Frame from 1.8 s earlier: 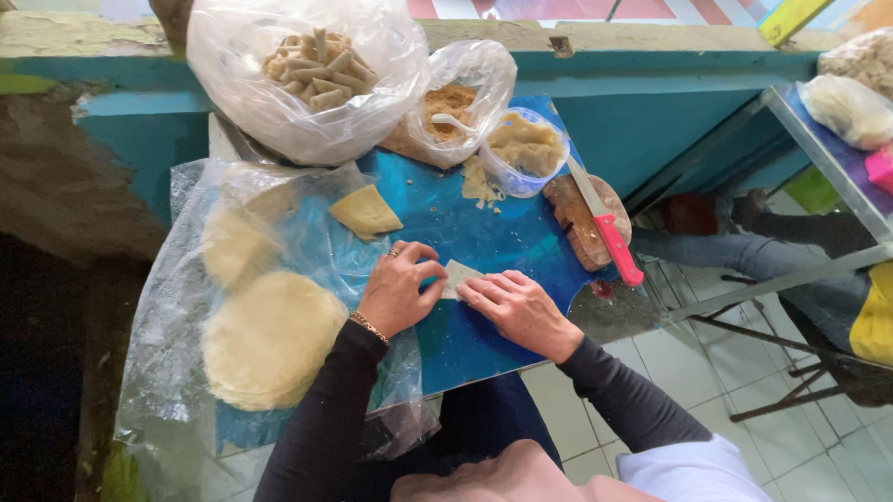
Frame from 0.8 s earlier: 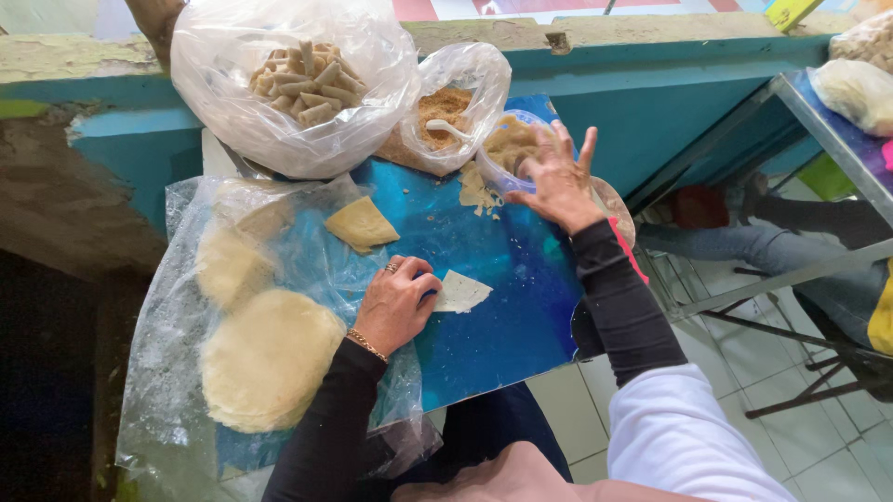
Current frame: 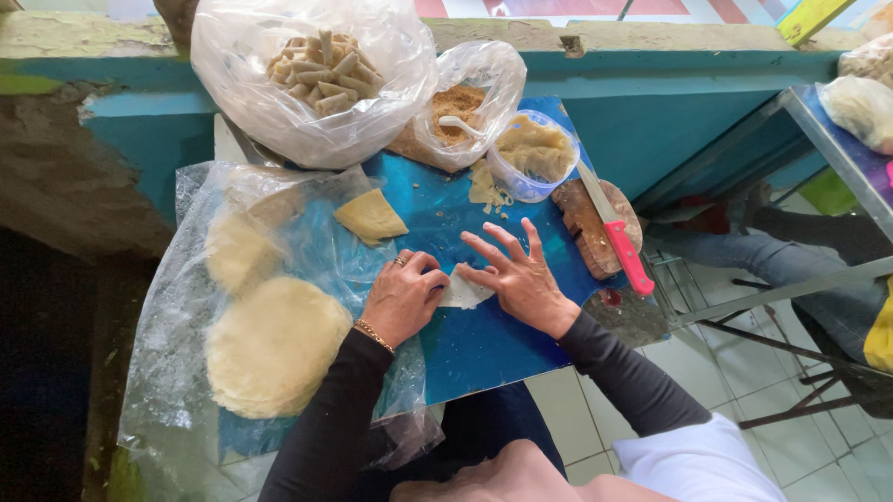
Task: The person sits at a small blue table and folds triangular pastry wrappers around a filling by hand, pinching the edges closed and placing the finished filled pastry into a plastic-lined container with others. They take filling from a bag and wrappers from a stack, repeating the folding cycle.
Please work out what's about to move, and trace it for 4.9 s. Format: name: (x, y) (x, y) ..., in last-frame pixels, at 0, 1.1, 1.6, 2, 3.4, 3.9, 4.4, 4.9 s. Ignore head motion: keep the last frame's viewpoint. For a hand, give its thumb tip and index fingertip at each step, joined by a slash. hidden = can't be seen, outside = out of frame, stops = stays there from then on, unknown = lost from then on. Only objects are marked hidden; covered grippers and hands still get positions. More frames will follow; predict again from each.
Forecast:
small white plastic spoon: (458, 124) (455, 122) (468, 116) (480, 217) (476, 278) (482, 260) (462, 110) (467, 118)
left hand: (438, 294)/(442, 286) (440, 288)/(439, 285) (436, 285)/(438, 281) (440, 277)/(447, 254) (450, 312)/(467, 288) (449, 304)/(454, 287) (448, 310)/(445, 293) (437, 304)/(428, 302)
right hand: (488, 273)/(458, 269) (457, 127)/(468, 118) (474, 108)/(476, 110) (495, 211)/(492, 211) (487, 270)/(486, 264) (496, 253)/(495, 245) (463, 100)/(463, 88) (488, 295)/(495, 287)

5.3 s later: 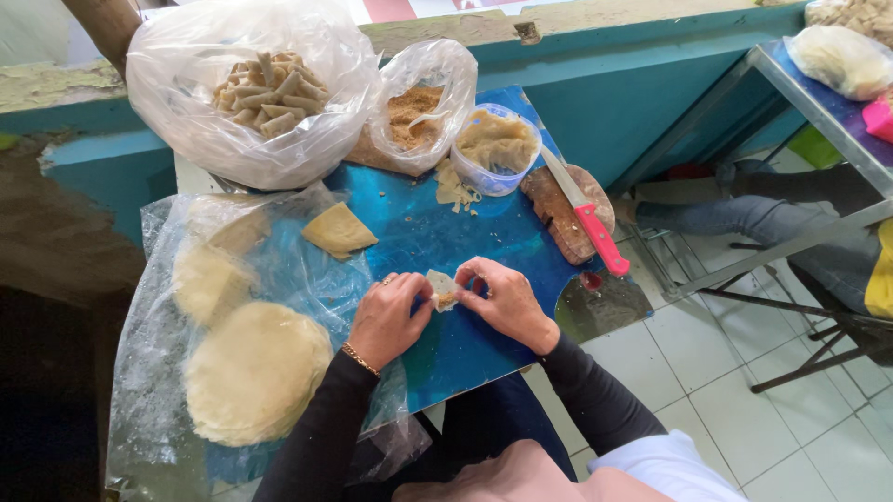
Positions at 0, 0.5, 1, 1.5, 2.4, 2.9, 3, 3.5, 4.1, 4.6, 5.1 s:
thin triangular pastry wrapper: (442, 291) (441, 290) (435, 283) (436, 283) (431, 280) (429, 278) (432, 274) hidden hidden hidden hidden
left hand: (430, 303)/(424, 297) (438, 314)/(432, 303) (435, 294)/(431, 290) (430, 290)/(429, 289) (431, 289)/(427, 282) (429, 285)/(425, 277) (429, 280)/(425, 277) (390, 255)/(392, 240) (408, 276)/(410, 265) (401, 276)/(403, 271) (360, 264)/(345, 231)
right hand: (456, 295)/(461, 282) (452, 315)/(447, 292) (442, 291)/(442, 283) (446, 304)/(443, 286) (440, 286)/(440, 279) (441, 281)/(438, 273) (444, 277)/(435, 266) (429, 247)/(421, 228) (344, 239)/(338, 216) (354, 235)/(352, 226) (361, 213)/(356, 210)

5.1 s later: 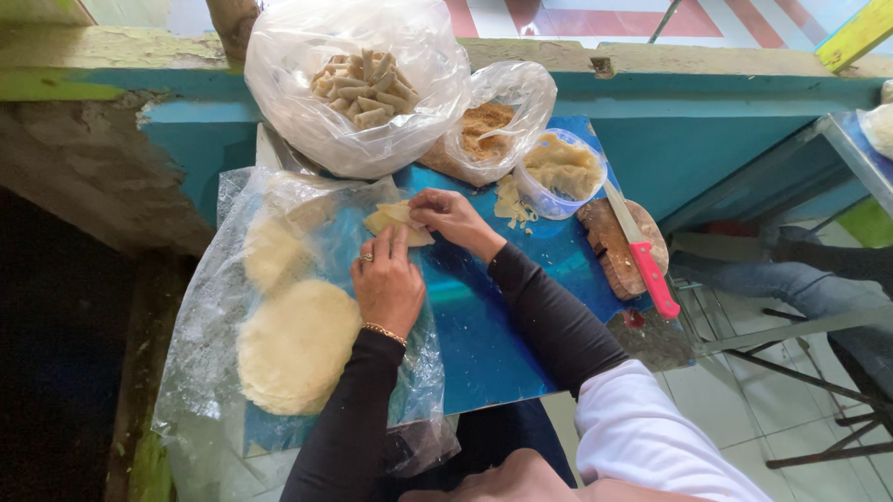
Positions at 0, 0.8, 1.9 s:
thin triangular pastry wrapper: (399, 216) (476, 301) (481, 303)
left hand: (408, 263)/(400, 229) (434, 268)/(439, 254) (457, 298)/(458, 291)
right hand: (414, 215)/(409, 211) (500, 318)/(489, 307) (543, 222)/(556, 189)

